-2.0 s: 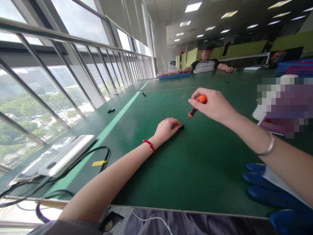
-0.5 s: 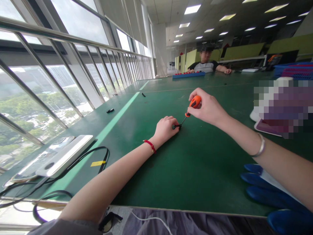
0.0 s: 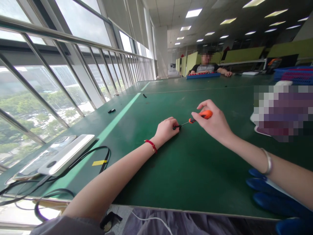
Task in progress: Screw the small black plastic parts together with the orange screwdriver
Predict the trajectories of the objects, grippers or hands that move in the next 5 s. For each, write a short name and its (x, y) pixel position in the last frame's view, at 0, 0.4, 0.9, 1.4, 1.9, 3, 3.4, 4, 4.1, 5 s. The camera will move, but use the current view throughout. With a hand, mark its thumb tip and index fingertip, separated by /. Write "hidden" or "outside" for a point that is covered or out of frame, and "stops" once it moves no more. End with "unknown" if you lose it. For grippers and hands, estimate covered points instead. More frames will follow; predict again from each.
orange and black screwdriver: (197, 118) (200, 125) (200, 124) (200, 123) (201, 123) (199, 120) (199, 121) (201, 125) (200, 122) (198, 119)
right hand: (193, 114)/(198, 112) (194, 123)/(201, 117) (196, 121)/(199, 122) (195, 122)/(198, 119) (196, 123)/(202, 112) (197, 123)/(199, 115) (197, 124)/(201, 115) (194, 123)/(197, 122) (196, 123)/(198, 117) (197, 123)/(201, 112)

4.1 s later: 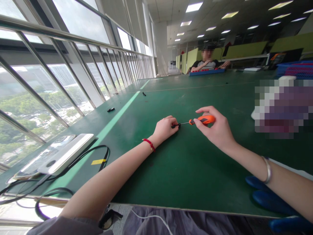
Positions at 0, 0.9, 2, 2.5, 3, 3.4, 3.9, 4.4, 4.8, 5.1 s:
right hand: (194, 121)/(197, 116) (195, 121)/(199, 110) (192, 122)/(195, 120) (193, 121)/(196, 122) (194, 122)/(196, 115) (194, 122)/(196, 115) (193, 123)/(197, 111) (191, 123)/(194, 118) (192, 122)/(195, 119) (193, 123)/(197, 110)

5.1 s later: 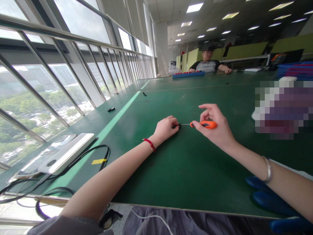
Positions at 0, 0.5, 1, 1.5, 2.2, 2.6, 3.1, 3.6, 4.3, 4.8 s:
small black plastic part: (177, 126) (177, 126) (177, 126) (177, 126) (177, 125) (176, 126) (154, 112) (121, 117) stops
left hand: (177, 127)/(178, 128) (177, 127)/(177, 128) (177, 127)/(177, 128) (177, 127)/(178, 127) (177, 125)/(177, 125) (179, 128)/(179, 128) (156, 114)/(156, 114) (122, 119)/(121, 118) (119, 117)/(118, 117) (120, 118)/(119, 118)
right hand: (193, 123)/(197, 111) (192, 123)/(196, 117) (194, 122)/(196, 119) (198, 119)/(196, 124) (194, 124)/(193, 127) (193, 125)/(193, 127) (192, 126)/(192, 127) (191, 128)/(190, 128) (190, 131)/(189, 129) (190, 131)/(189, 129)

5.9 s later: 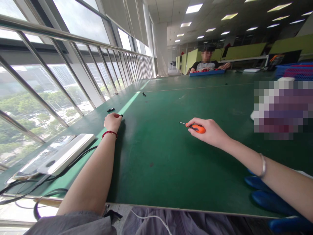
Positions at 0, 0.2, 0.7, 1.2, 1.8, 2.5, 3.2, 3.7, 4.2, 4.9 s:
orange and black screwdriver: (193, 127) (195, 122) (201, 121) (202, 122) (202, 123) (200, 121) (202, 123) (202, 124) (201, 124) (202, 120)
small black plastic part: (121, 116) (135, 112) (179, 128) stops
left hand: (121, 118)/(120, 117) (136, 113)/(136, 113) (179, 129)/(182, 129) stops
right hand: (189, 131)/(187, 129) (191, 127)/(189, 124) (198, 120)/(200, 123) (198, 121)/(201, 124) (196, 119)/(201, 125) (198, 121)/(199, 115) (195, 121)/(198, 119) (195, 120)/(198, 120) (194, 121)/(198, 121) (196, 121)/(202, 110)

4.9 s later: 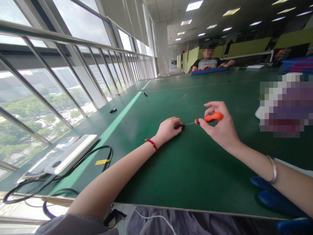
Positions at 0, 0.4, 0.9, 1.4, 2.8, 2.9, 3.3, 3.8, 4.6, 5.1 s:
right hand: (199, 120)/(205, 109) (200, 120)/(202, 113) (201, 119)/(203, 112) (201, 119)/(205, 109) (201, 119)/(204, 109) (199, 120)/(204, 110) (200, 120)/(205, 107) (198, 121)/(200, 114) (199, 120)/(206, 105) (200, 120)/(204, 108)

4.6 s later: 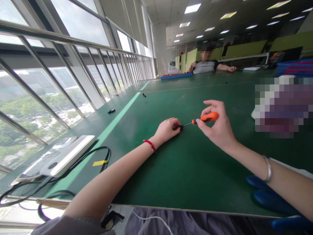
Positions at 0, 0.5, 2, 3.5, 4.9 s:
right hand: (197, 121)/(203, 106) (197, 120)/(201, 109) (196, 120)/(198, 118) (198, 119)/(200, 114) (196, 120)/(198, 121)

